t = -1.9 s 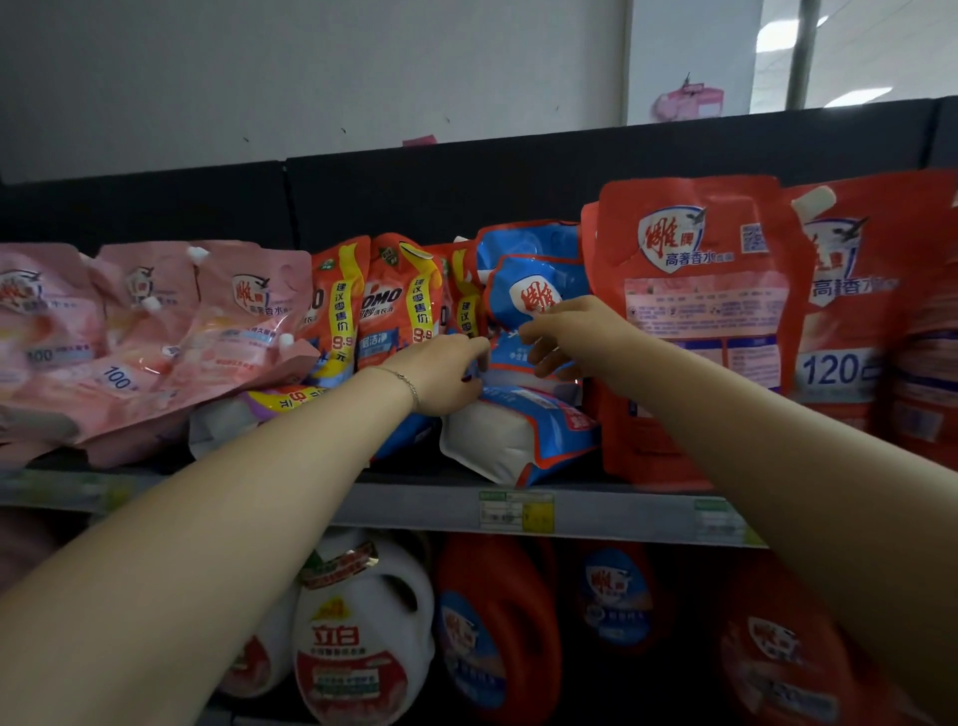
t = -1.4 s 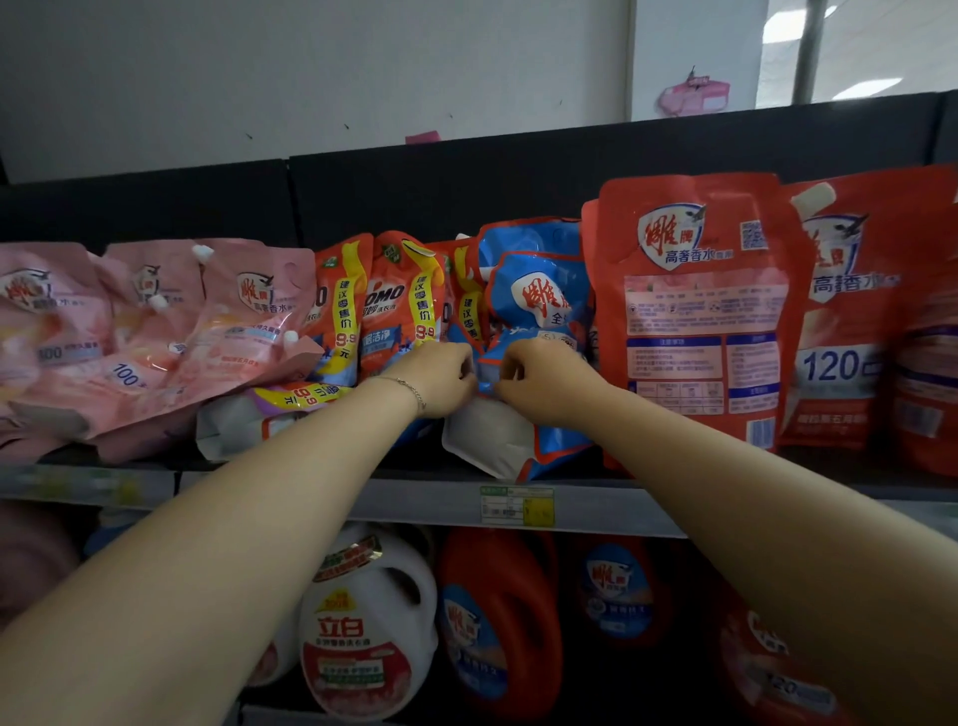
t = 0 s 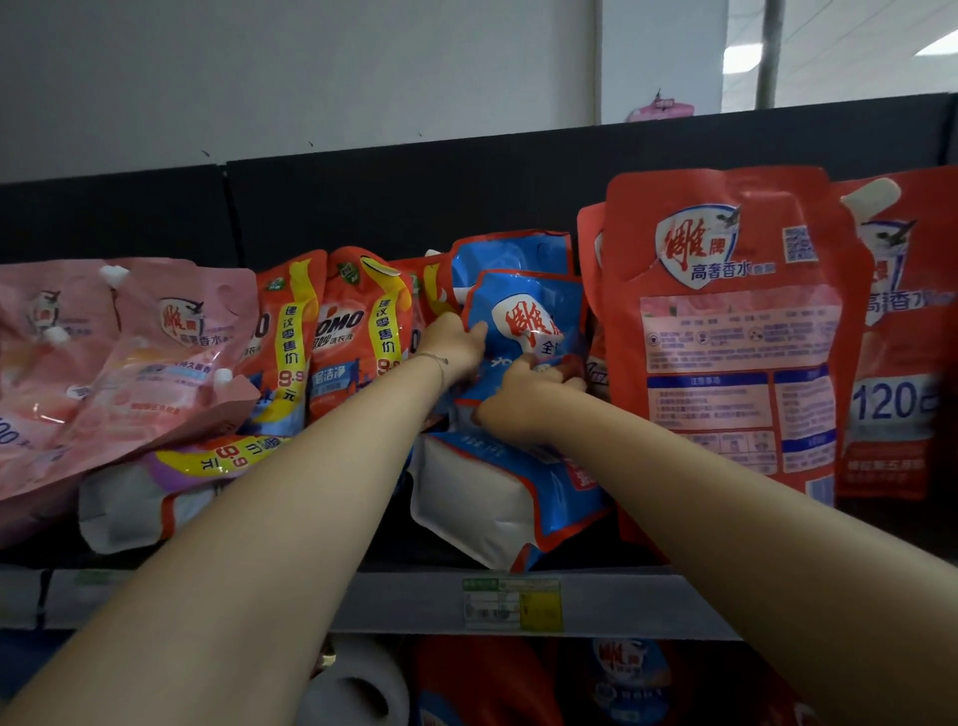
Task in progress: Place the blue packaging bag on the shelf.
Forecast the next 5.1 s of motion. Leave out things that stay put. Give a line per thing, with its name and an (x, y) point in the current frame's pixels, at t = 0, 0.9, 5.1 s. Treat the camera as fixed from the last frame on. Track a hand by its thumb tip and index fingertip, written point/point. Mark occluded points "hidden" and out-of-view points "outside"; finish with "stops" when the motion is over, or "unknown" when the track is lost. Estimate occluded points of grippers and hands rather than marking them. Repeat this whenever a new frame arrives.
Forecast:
blue detergent pouch with red band: (521, 344) (526, 290) (536, 275)
blue detergent pouch with red band: (506, 491) (506, 491) (448, 345)
left hand: (483, 321)/(478, 350) (500, 205)/(484, 213) (408, 225)/(403, 261)
right hand: (470, 411)/(536, 350) (463, 402)/(544, 335) (493, 366)/(466, 353)

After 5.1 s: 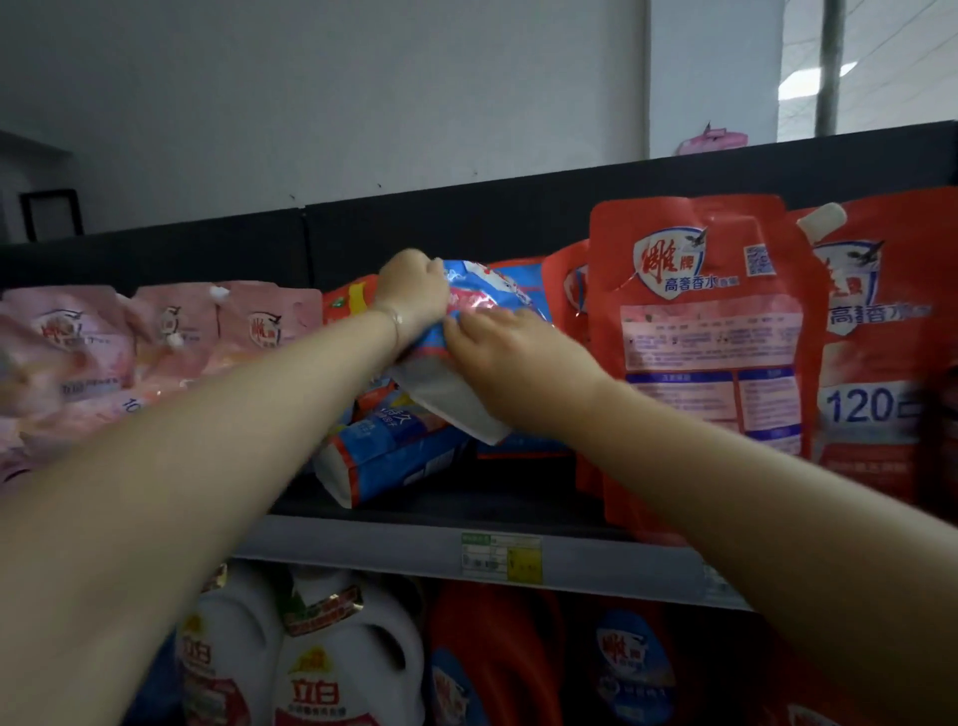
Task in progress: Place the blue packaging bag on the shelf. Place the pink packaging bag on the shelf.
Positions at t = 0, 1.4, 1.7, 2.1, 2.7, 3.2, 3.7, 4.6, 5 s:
blue detergent pouch with red band: (464, 347) (508, 364) (516, 361) stops
pink detergent pouch: hidden (203, 412) (203, 412) (203, 412) (203, 412) (203, 412) (177, 409) (83, 408) (48, 388)
left hand: (432, 251)/(430, 279) (429, 341)/(430, 366) (397, 409)/(387, 412) (373, 406)/(355, 418) (272, 338)/(272, 355) (219, 400)/(213, 409) (198, 415)/(198, 418) (153, 456)/(142, 417) (145, 432)/(152, 408)
right hand: (487, 357)/(471, 349) (457, 448)/(453, 429) (447, 482)/(450, 463) (365, 447)/(359, 414) (298, 396)/(312, 410) (263, 401)/(281, 407) (248, 417)/(277, 420) (202, 330)/(188, 346) (114, 263)/(125, 277)

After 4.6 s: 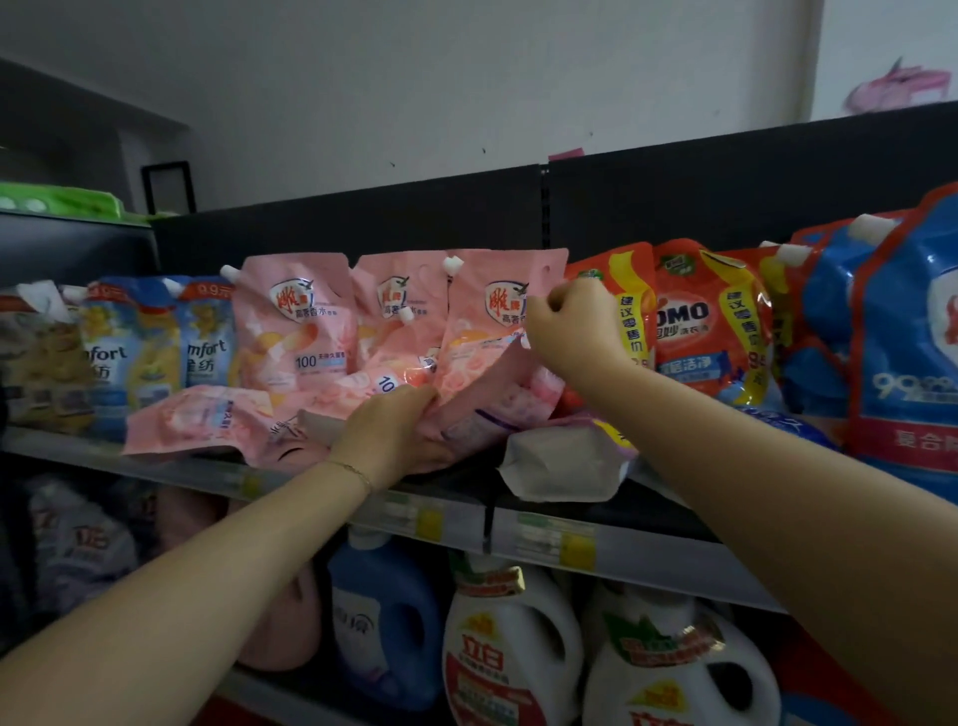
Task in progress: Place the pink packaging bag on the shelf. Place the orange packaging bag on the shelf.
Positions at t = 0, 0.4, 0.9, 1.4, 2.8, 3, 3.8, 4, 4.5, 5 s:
pink detergent pouch: (482, 401) (466, 376) (442, 358) (431, 358) (452, 368) stops
orange OMO pouch with purple base: (569, 457) (569, 457) (569, 457) (569, 457) (606, 444) (590, 435) (599, 388) (591, 376) (596, 308) (634, 315)
left hand: (457, 448)/(434, 402) (454, 422)/(448, 394) (450, 419)/(447, 398) (460, 413)/(379, 320) (661, 503)/(620, 393) (650, 452)/(632, 438) (630, 294)/(618, 317) (610, 262)/(602, 285) (591, 167)/(588, 197) (598, 341)/(584, 338)
right hand: (542, 307)/(556, 327) (464, 225)/(457, 243) (402, 289)/(401, 277) (459, 409)/(517, 307) (660, 382)/(666, 381) (677, 377)/(685, 376) (688, 412)/(713, 433) (687, 396)/(697, 423) (689, 232)/(669, 346) (678, 234)/(665, 240)

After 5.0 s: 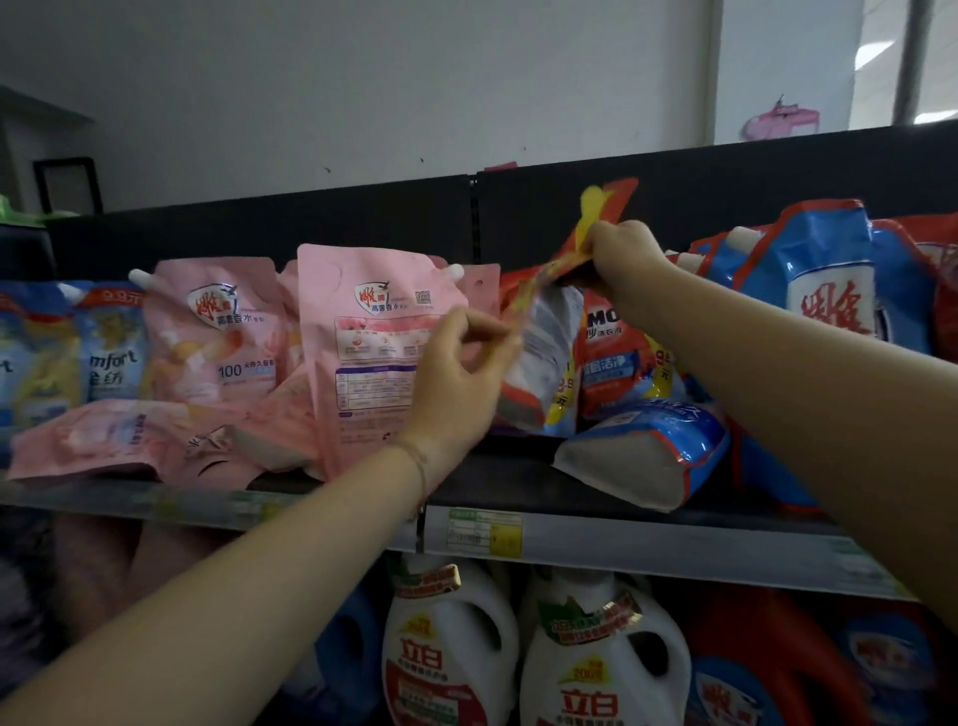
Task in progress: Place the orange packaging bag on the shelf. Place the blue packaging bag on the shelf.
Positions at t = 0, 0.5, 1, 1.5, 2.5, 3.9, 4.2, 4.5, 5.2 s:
orange OMO pouch with purple base: (551, 314) (498, 365) (509, 336) (508, 357) (517, 361) stops
blue floral detergent pouch: (647, 452) (647, 452) (647, 452) (647, 452) (643, 446) (699, 370) (691, 358) (718, 341) (697, 367)
left hand: (517, 339)/(504, 335) (566, 417)/(468, 370) (541, 389)/(475, 321) (572, 437)/(505, 354) (625, 402)/(618, 417) (601, 338)/(613, 428) (590, 377)/(642, 484) (666, 286)/(736, 332) (651, 288)/(697, 294)
right hand: (588, 241)/(577, 246) (521, 286)/(512, 328) (532, 325)/(528, 322) (533, 343)/(539, 340) (667, 431)/(651, 423) (736, 281)/(717, 272) (730, 263)/(724, 250) (764, 237)/(750, 223) (819, 215)/(760, 237)

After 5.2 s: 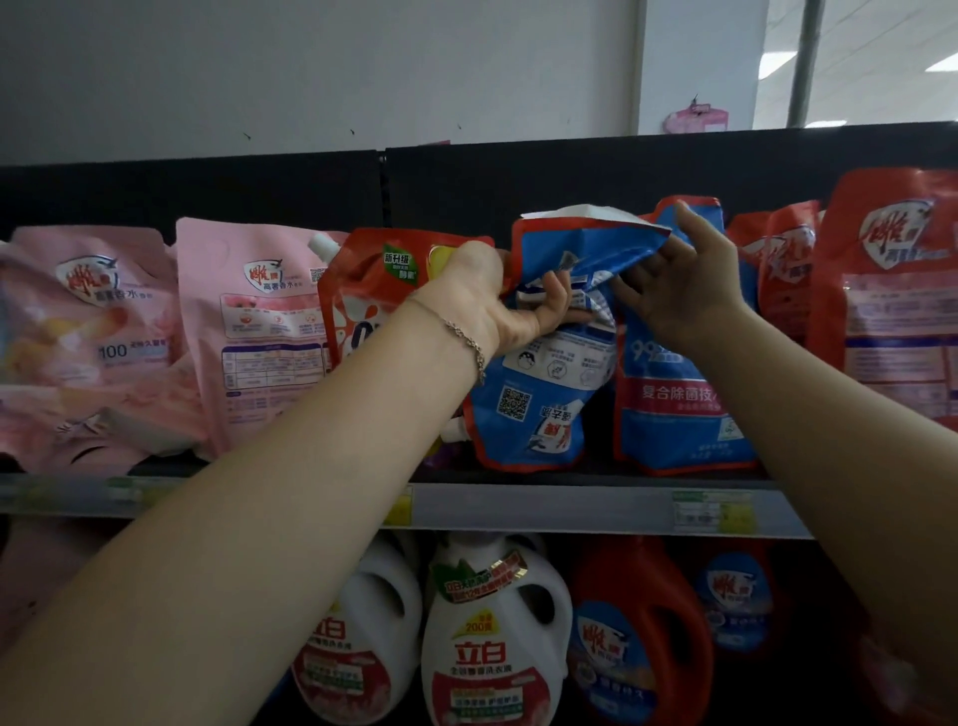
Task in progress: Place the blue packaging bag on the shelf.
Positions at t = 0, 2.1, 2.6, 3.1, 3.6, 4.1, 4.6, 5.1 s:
blue floral detergent pouch: (554, 341) (533, 376) (511, 308) (466, 282) (431, 320) (418, 330) (429, 343) (438, 337)
orange OMO pouch with blue base: (512, 284) (512, 284) (512, 284) (512, 284) (549, 335) (545, 340) (554, 328) (543, 330)
left hand: (523, 268)/(564, 275) (469, 358)/(504, 340) (498, 350)/(520, 345) (454, 339)/(430, 310) (415, 360)/(404, 334) (409, 364)/(403, 351) (418, 380)/(407, 356) (437, 367)/(413, 351)
right hand: (665, 206)/(620, 224) (593, 329)/(595, 321) (564, 272)/(590, 168) (519, 258)/(520, 224) (531, 316)/(544, 317) (504, 286)/(513, 263) (560, 247)/(557, 237) (528, 245)/(525, 241)

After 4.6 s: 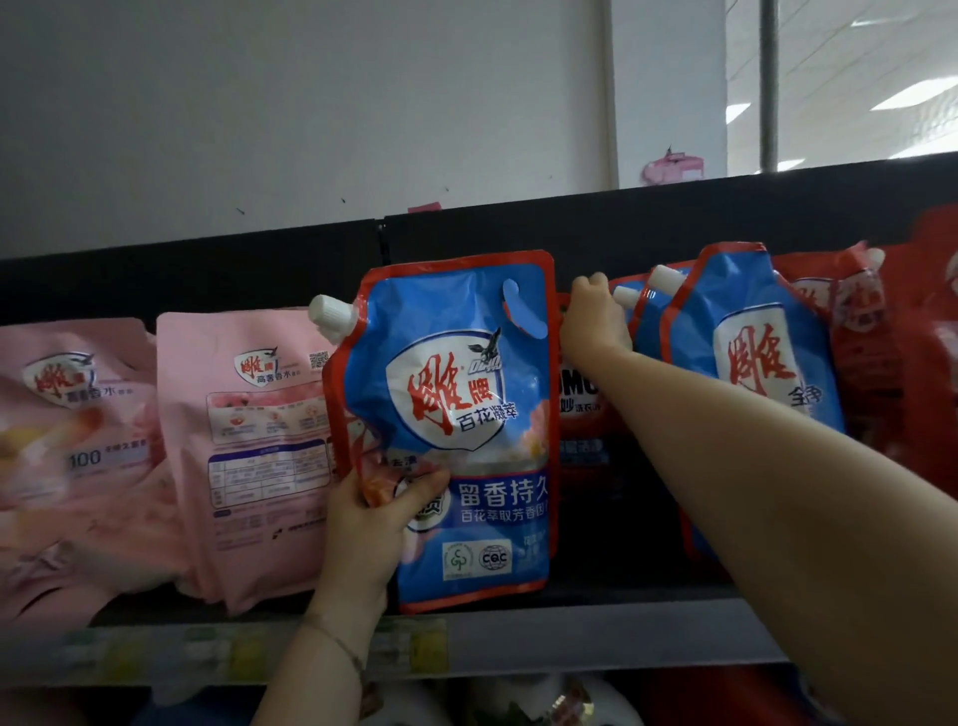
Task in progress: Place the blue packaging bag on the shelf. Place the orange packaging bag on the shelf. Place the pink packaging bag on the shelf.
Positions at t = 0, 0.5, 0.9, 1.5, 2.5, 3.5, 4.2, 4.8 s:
orange OMO pouch with purple base: (395, 568) (395, 568) (395, 568) (446, 476) (374, 442) (386, 453) (416, 433) (364, 444)
blue floral detergent pouch: (452, 431) (461, 424) (584, 408) (607, 397) (616, 419) stops
orange OMO pouch with blue base: (587, 397) (585, 407) (564, 406) (534, 404) stops
left hand: (443, 479)/(427, 449) (465, 462)/(435, 445) (580, 444)/(580, 429) (528, 496)/(500, 472) (443, 522)/(391, 464) (387, 548)/(391, 510) (253, 517)/(176, 462) (267, 500)/(256, 445)
right hand: (582, 307)/(576, 296) (558, 312)/(551, 307) (561, 426)/(615, 350) (564, 506)/(570, 459) (461, 542)/(446, 457) (450, 541)/(452, 461) (408, 529)/(379, 499) (178, 525)/(256, 468)

